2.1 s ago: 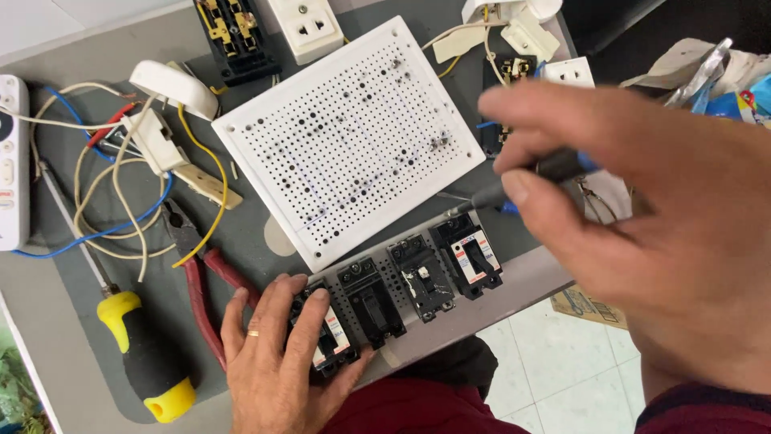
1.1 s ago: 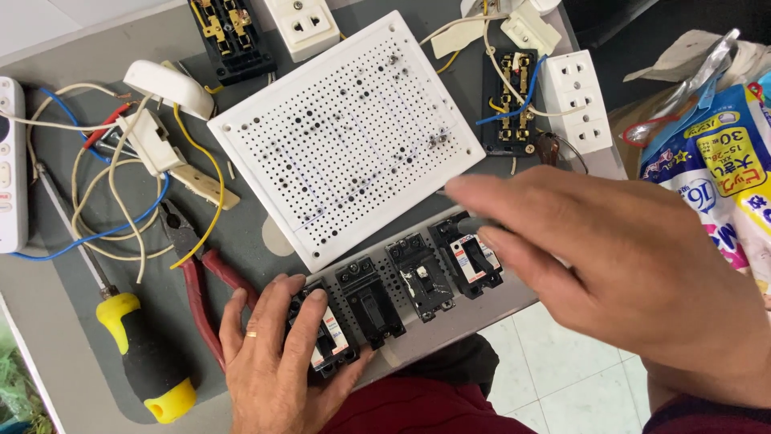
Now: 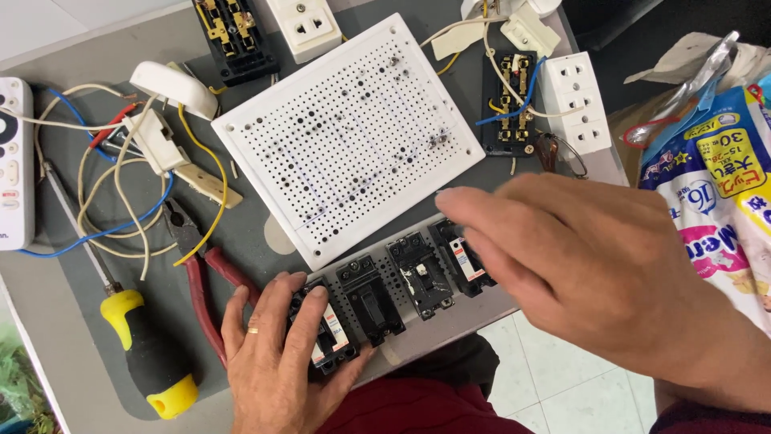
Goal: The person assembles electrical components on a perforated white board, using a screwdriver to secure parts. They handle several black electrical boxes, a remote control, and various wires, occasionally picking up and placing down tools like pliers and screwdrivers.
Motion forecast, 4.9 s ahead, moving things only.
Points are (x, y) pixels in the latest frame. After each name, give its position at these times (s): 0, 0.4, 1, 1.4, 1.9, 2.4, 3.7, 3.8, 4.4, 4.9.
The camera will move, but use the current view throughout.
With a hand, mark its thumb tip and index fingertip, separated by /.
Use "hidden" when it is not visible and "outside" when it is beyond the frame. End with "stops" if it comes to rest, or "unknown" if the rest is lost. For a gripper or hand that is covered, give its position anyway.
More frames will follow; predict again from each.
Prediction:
black and blue precision screwdriver: (486, 226) (484, 231) (488, 225) (491, 222) (493, 218) (509, 217) (511, 244) hidden hidden hidden
left hand: (372, 340)/(320, 293) (372, 341)/(323, 293) (371, 341)/(323, 292) (371, 341)/(323, 292) (372, 343)/(299, 289) (370, 343)/(302, 288) (366, 354)/(307, 299) (367, 353)/(308, 296) (367, 350)/(310, 293) (372, 350)/(325, 302)
right hand: (480, 217)/(458, 203) (464, 217)/(472, 208) (478, 231)/(463, 205) (464, 219)/(451, 215) (494, 231)/(469, 179) (473, 206)/(475, 195) (484, 232)/(460, 222) (487, 238)/(458, 230) (478, 224)/(458, 217) (480, 213)/(469, 207)

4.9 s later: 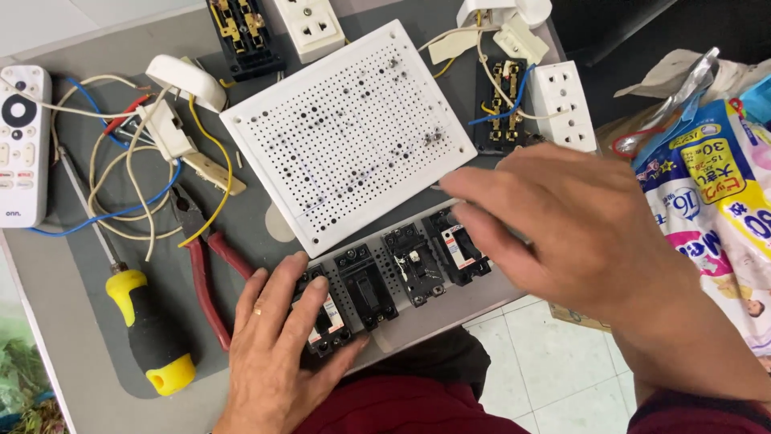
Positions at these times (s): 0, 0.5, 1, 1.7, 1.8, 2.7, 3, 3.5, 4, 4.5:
left hand: (364, 334)/(320, 281) (374, 355)/(323, 287) (365, 337)/(331, 288) (364, 337)/(332, 288) (364, 337)/(331, 288) (365, 337)/(331, 289) (364, 336)/(333, 287) (368, 334)/(304, 268) (363, 334)/(298, 272) (361, 335)/(300, 273)
right hand: (466, 195)/(455, 186) (462, 206)/(461, 192) (463, 203)/(446, 195) (470, 207)/(436, 198) (469, 213)/(432, 193) (465, 199)/(445, 188) (475, 210)/(434, 194) (450, 197)/(451, 186) (479, 211)/(443, 179) (452, 185)/(454, 169)

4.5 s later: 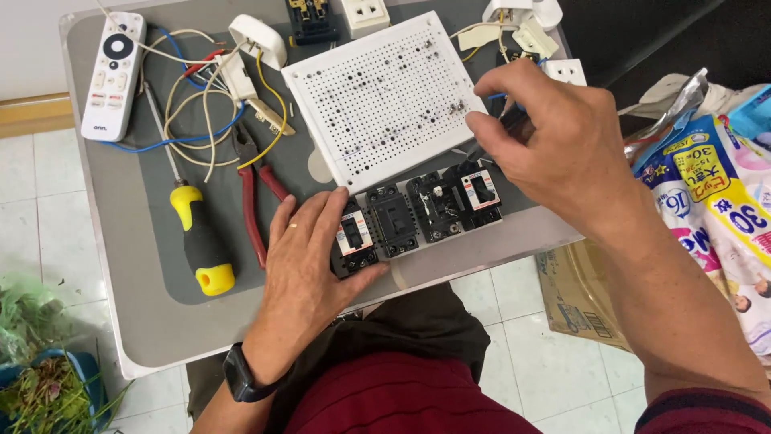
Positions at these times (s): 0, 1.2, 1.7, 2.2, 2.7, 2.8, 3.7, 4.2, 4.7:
black and blue precision screwdriver: (496, 130) (500, 142) (503, 137) (501, 143) (497, 141) (505, 131) (513, 153) (502, 149) (505, 137)
right hand: (479, 116)/(483, 97) (494, 136)/(477, 105) (477, 135)/(484, 115) (492, 141)/(473, 112) (479, 136)/(469, 112) (475, 129)/(477, 104) (491, 149)/(467, 117) (486, 147)/(472, 118) (489, 140)/(475, 115)

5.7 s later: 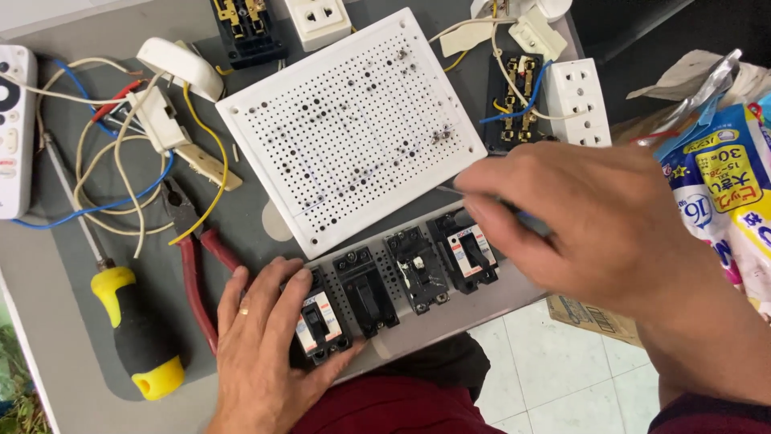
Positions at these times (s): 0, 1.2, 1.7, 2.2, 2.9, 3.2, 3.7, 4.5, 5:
black and blue precision screwdriver: (512, 210) hidden (501, 208) (507, 233) (514, 222) (511, 232) (521, 242) (508, 227) (500, 219)
right hand: (475, 192)/(469, 188) (477, 209)/(454, 196) (448, 186)/(469, 182) (461, 197)/(463, 200) (472, 194)/(471, 177) (473, 208)/(461, 194) (487, 213)/(459, 207) (479, 215)/(461, 207) (475, 205)/(467, 191)

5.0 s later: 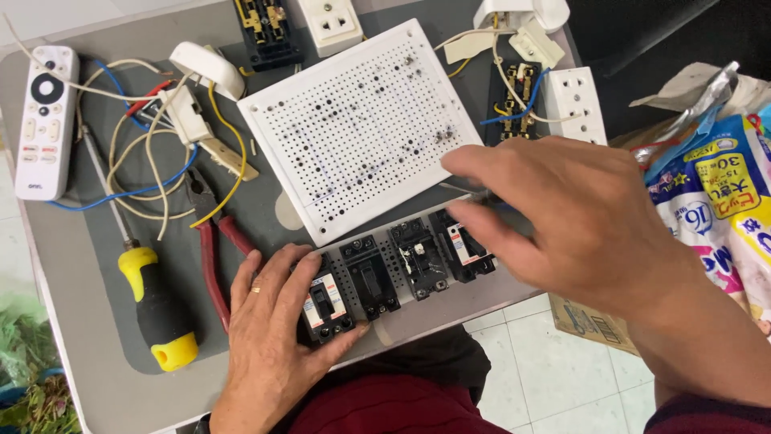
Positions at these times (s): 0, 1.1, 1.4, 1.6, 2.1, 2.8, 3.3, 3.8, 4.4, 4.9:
black and blue precision screwdriver: (488, 198) (487, 209) (487, 208) (491, 208) (502, 208) (535, 41) (453, 17) outside outside outside
right hand: (467, 186)/(458, 172) (456, 193)/(457, 181) (457, 189)/(455, 187) (470, 199)/(452, 176) (458, 197)/(468, 178) (514, 25)/outside outside outside outside outside

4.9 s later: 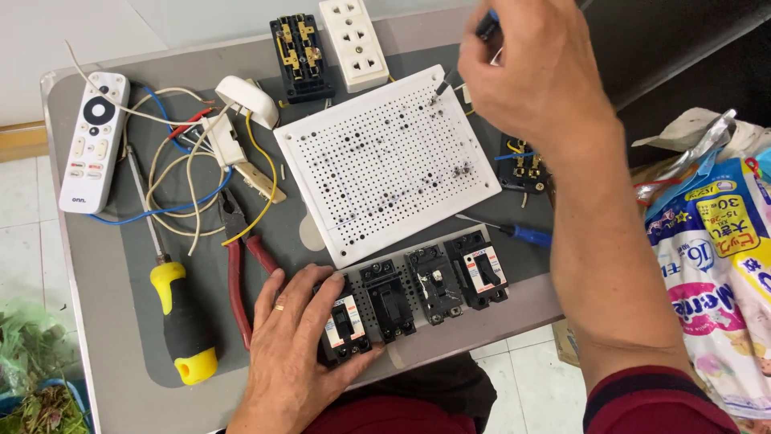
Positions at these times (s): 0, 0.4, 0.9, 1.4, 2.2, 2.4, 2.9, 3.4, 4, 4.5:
black and blue precision screwdriver: (470, 49) (467, 54) (463, 53) (475, 58) (553, 121) (539, 140) (518, 142) (492, 125) (491, 141) (471, 137)
right hand: (487, 42)/(486, 33) (456, 26)/(491, 30) (478, 57)/(467, 34) (471, 46)/(473, 41) (553, 89)/(551, 100) (539, 113)/(550, 70) (532, 121)/(530, 91) (506, 104)/(504, 77) (504, 113)/(497, 81) (481, 114)/(476, 87)

